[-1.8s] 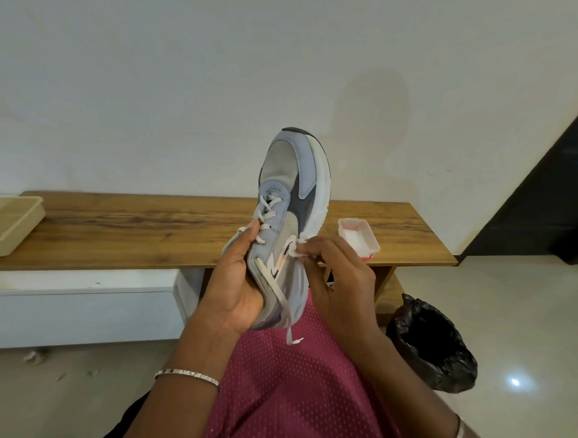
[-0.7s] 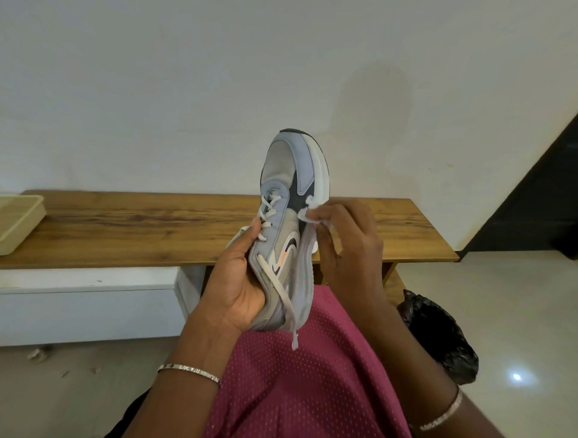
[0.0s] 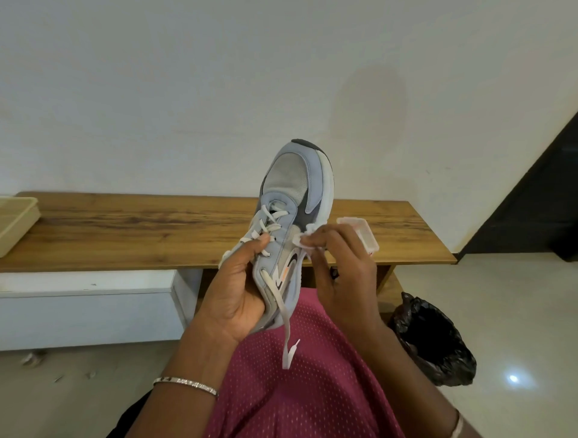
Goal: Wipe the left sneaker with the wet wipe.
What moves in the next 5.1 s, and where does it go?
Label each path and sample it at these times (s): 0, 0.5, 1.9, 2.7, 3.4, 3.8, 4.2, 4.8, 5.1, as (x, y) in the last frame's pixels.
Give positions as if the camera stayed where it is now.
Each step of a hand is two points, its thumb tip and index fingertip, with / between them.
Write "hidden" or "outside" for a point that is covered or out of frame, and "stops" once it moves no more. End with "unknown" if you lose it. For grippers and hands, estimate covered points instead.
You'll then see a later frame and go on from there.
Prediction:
grey and blue sneaker: (284, 231) (285, 239) (294, 240) (282, 239) (261, 237) (254, 236) (257, 237) (253, 243) (253, 242)
white wet wipe: (303, 238) (305, 231) (337, 205) (328, 198) (318, 208) (302, 208) (294, 203) (312, 206) (354, 192)
left hand: (270, 240)/(280, 231) (282, 247)/(284, 238) (291, 254)/(296, 241) (287, 256)/(283, 238) (292, 252)/(283, 240) (290, 247)/(284, 241) (293, 255)/(296, 252) (295, 260)/(285, 240) (299, 256)/(278, 232)
right hand: (314, 246)/(310, 240) (321, 239)/(315, 232) (353, 208)/(349, 201) (344, 210)/(337, 201) (333, 218)/(327, 208) (324, 216)/(316, 207) (318, 212)/(310, 202) (333, 213)/(325, 205) (370, 205)/(364, 193)

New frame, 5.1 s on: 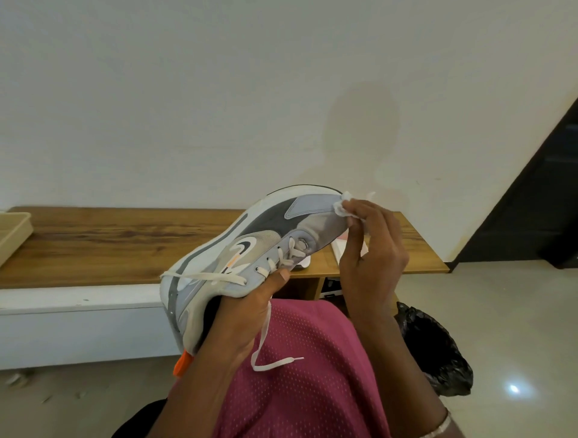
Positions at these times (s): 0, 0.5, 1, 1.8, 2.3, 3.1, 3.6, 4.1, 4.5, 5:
grey and blue sneaker: (246, 256) (248, 260) (252, 253) (245, 264) (249, 269) (248, 269) (239, 265) (240, 266) (236, 268) (233, 269)
white wet wipe: (343, 206) (349, 212) (342, 216) (341, 205) (330, 208) (329, 208) (320, 210) (287, 242) (264, 258) (266, 254)
left hand: (291, 268)/(270, 245) (293, 275)/(276, 249) (285, 272)/(273, 249) (296, 276)/(283, 256) (275, 288)/(274, 260) (275, 284)/(275, 254) (261, 279)/(268, 252) (262, 262)/(274, 253) (272, 262)/(282, 257) (273, 266)/(281, 254)
right hand: (358, 218)/(352, 207) (363, 232)/(359, 209) (348, 226)/(354, 202) (348, 219)/(343, 196) (348, 225)/(338, 203) (344, 224)/(334, 206) (333, 224)/(327, 209) (304, 243)/(297, 236) (287, 263)/(278, 258) (289, 255)/(283, 236)

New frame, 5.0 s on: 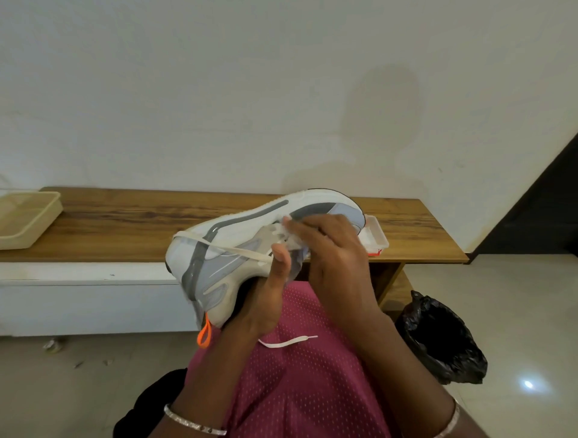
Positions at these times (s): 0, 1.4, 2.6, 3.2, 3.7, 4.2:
grey and blue sneaker: (253, 246) (261, 249) (252, 254) (265, 244) (283, 230) (284, 217)
white wet wipe: (284, 232) (354, 211) (273, 248) (307, 229) (344, 231) (324, 203)
left hand: (294, 241)/(299, 233) (306, 269)/(301, 233) (298, 268)/(310, 244) (279, 238)/(308, 244) (249, 210)/(287, 211) (288, 221)/(305, 209)
right hand: (308, 234)/(302, 215) (367, 215)/(354, 201) (295, 242)/(278, 236) (325, 231)/(312, 219) (348, 243)/(347, 229) (326, 219)/(328, 201)

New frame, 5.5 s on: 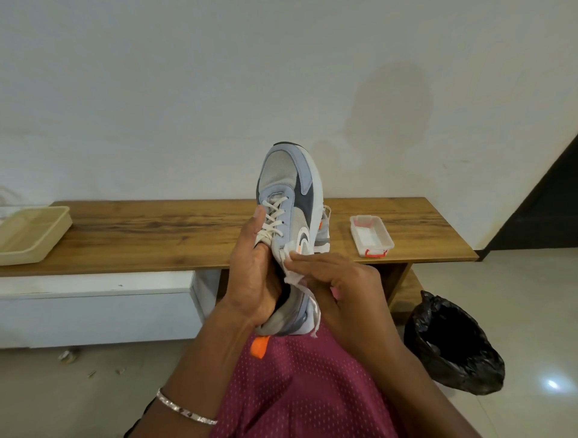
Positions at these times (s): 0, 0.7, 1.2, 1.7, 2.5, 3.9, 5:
grey and blue sneaker: (289, 230) (278, 226) (266, 228) (262, 236) (274, 239) (262, 237) (255, 238)
white wet wipe: (291, 269) (271, 259) (274, 257) (274, 277) (297, 256) (298, 284) (254, 274)
left hand: (263, 210)/(301, 208) (247, 211)/(287, 212) (237, 211)/(274, 206) (243, 220)/(268, 214) (266, 229)/(276, 224) (248, 226)/(260, 221) (232, 224)/(274, 238)
right hand: (305, 273)/(291, 260) (287, 259)/(276, 254) (294, 258)/(282, 252) (300, 279)/(281, 269) (308, 253)/(297, 245) (312, 283)/(294, 283) (265, 281)/(253, 276)

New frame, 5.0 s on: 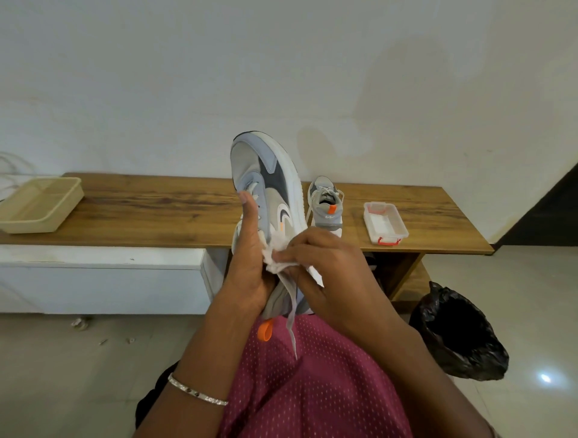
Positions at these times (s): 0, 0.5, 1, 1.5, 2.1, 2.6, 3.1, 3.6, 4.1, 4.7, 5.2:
grey and blue sneaker: (275, 219) (268, 222) (265, 219) (268, 212) (271, 213) (269, 216) (266, 214) (263, 215) (261, 211) (263, 204) (261, 210)
white wet wipe: (275, 256) (273, 251) (281, 231) (294, 229) (307, 245) (311, 244) (305, 235) (286, 251) (287, 262) (293, 262) (301, 241)
left hand: (252, 203)/(294, 219) (237, 192)/(278, 213) (233, 187)/(272, 197) (235, 181)/(272, 187) (222, 182)/(270, 185) (216, 190)/(266, 189) (214, 185)/(260, 184) (223, 186)/(272, 190) (223, 179)/(268, 182) (220, 174)/(262, 176) (212, 176)/(257, 178)
right hand: (288, 263)/(274, 257) (297, 257)/(273, 246) (301, 233)/(284, 222) (308, 219)/(292, 216) (325, 235)/(305, 230) (336, 237)/(310, 234) (323, 233)/(303, 227) (296, 245)/(279, 238) (294, 252)/(279, 246) (309, 261)/(293, 251) (318, 242)/(306, 238)

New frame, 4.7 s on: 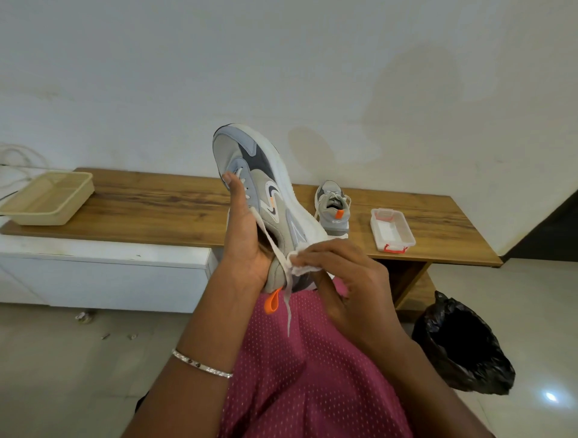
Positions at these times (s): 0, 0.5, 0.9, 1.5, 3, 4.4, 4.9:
grey and blue sneaker: (273, 206) (271, 211) (271, 209) (269, 216) (266, 218) (262, 221) (262, 221)
white wet wipe: (301, 265) (310, 244) (314, 229) (321, 244) (293, 246) (313, 229) (286, 252)
left hand: (232, 174)/(272, 178) (224, 176)/(267, 179) (225, 176)/(268, 178) (221, 181)/(267, 182) (221, 186)/(264, 188) (222, 187)/(260, 192) (221, 190)/(264, 197)
right hand: (316, 264)/(301, 253) (327, 246)/(315, 241) (332, 228)/(316, 221) (340, 255)/(328, 243) (314, 248)/(295, 242) (329, 237)/(315, 229) (295, 254)/(283, 243)

